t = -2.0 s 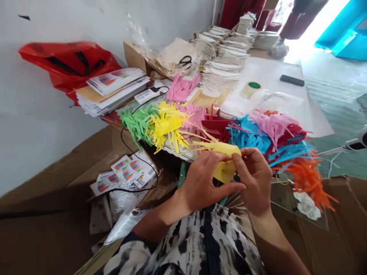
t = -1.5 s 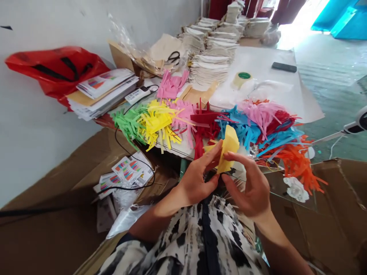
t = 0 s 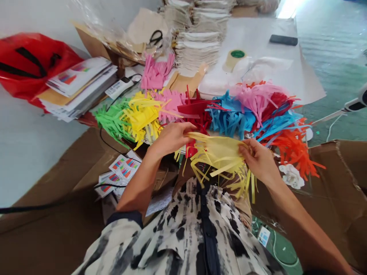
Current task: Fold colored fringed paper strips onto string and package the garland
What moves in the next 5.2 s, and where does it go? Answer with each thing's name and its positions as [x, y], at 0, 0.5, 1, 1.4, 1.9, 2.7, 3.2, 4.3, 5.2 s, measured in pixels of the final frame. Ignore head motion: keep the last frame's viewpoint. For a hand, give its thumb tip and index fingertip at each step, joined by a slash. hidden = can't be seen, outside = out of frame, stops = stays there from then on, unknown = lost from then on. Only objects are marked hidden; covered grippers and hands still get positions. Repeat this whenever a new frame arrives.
yellow fringed tissue paper strip: [220, 152] [228, 152] [230, 153] [224, 150] [223, 152] [229, 155] [228, 153] [227, 151] [223, 151]
left hand: [194, 140]/[200, 133] [216, 164]/[224, 161] [211, 164]/[217, 166] [213, 162]/[218, 156] [212, 148]/[208, 149] [216, 152]/[225, 151] [217, 161]/[228, 161] [222, 155]/[223, 154] [212, 146]/[207, 148]
right hand: [240, 147]/[240, 148] [245, 151]/[239, 140] unknown

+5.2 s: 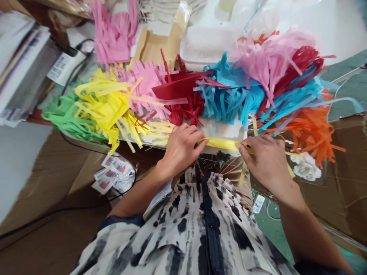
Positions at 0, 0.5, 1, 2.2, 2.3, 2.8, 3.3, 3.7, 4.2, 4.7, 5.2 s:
yellow fringed tissue paper strip: [221, 144] [221, 143] [232, 146] [225, 143] [226, 143] [224, 142] [223, 141] [224, 142] [230, 143] [226, 141] [223, 140]
left hand: [207, 140]/[201, 142] [207, 138]/[204, 134] [213, 154]/[221, 148] [220, 148]/[216, 145] [220, 147]/[217, 145] [213, 141]/[209, 142] [209, 134]/[204, 136] [212, 142]/[217, 143] [221, 143]/[220, 143] [221, 140]/[217, 140] [215, 138]/[209, 136]
right hand: [239, 144]/[243, 149] [238, 143]/[243, 145] [261, 159]/[253, 157] [235, 148]/[232, 146] [235, 148]/[233, 145] [239, 146]/[239, 146] [239, 141]/[243, 145] [239, 148]/[231, 145] [242, 148]/[240, 146] [231, 142]/[233, 140] [236, 141]/[237, 142]

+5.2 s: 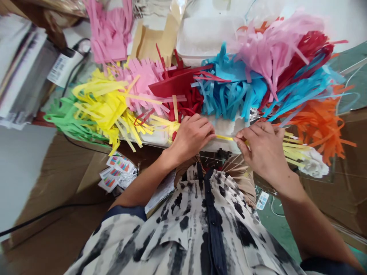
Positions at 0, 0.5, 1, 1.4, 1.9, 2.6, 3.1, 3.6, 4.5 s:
yellow fringed tissue paper strip: [224, 137] [227, 138] [225, 139] [234, 141] [220, 153] [208, 171] [185, 178] [163, 168] [157, 147]
left hand: [216, 136]/[210, 134] [219, 138]/[224, 138] [208, 142]/[216, 135] [221, 149]/[222, 139] [214, 161]/[219, 155] [218, 174]/[214, 169] [204, 151]/[195, 150] [175, 146]/[168, 140] [160, 119]/[167, 122]
right hand: [238, 138]/[239, 139] [238, 141]/[231, 140] [244, 148]/[237, 144] [253, 153]/[248, 146] [225, 161]/[220, 159] [223, 155]/[219, 156] [197, 133]/[193, 136] [170, 112]/[173, 118] [195, 29]/[192, 34]

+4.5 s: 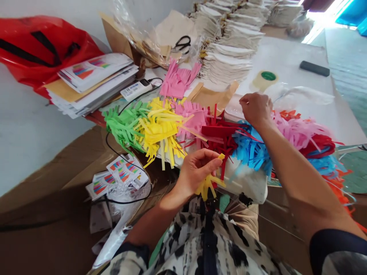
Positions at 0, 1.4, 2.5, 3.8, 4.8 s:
yellow fringed tissue paper strip: [210, 179] [243, 191] [226, 180] [304, 116] [291, 125]
left hand: [225, 160]/[220, 160] [257, 210]/[246, 194] [264, 208]/[264, 203] [168, 140]/[169, 139] [153, 143]/[150, 144]
right hand: [242, 102]/[238, 103] [257, 202]/[251, 195] [266, 207]/[259, 209] [296, 144]/[302, 134] [176, 134]/[178, 139]

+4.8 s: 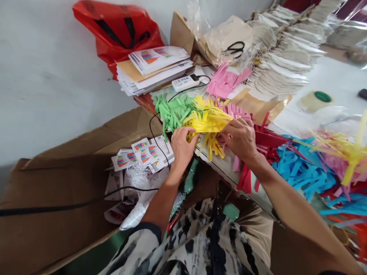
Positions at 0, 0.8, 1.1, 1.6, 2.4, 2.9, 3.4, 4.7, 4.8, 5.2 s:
yellow fringed tissue paper strip: [210, 122] [209, 122] [210, 120] [216, 122] [213, 122] [201, 119] [201, 117] hidden hidden outside
left hand: [198, 133]/[194, 133] [204, 135]/[203, 136] [207, 130]/[205, 132] [209, 126]/[208, 128] [213, 125]/[208, 130] [197, 121]/[197, 124] [193, 124]/[196, 121] [192, 127]/[205, 122] [248, 162]/[263, 163] outside
right hand: [222, 131]/[221, 135] [239, 151]/[233, 146] [251, 170]/[244, 164] unknown

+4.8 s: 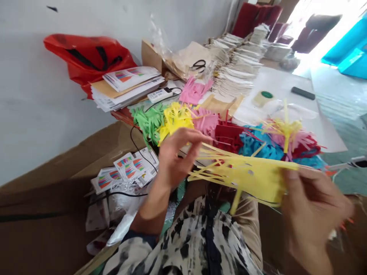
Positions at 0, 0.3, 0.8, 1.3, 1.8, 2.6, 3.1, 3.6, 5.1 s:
yellow fringed tissue paper strip: hidden [280, 198] [290, 226] [257, 182] [258, 185] [256, 181] [256, 181] [269, 186] [263, 181]
left hand: [201, 142]/[209, 139] [285, 195]/[284, 188] [315, 215]/[288, 200] [238, 160]/[245, 148] [251, 192]/[258, 187] [245, 172]/[239, 173] [247, 171]/[240, 169] [256, 181]/[257, 184] [258, 186]/[256, 186]

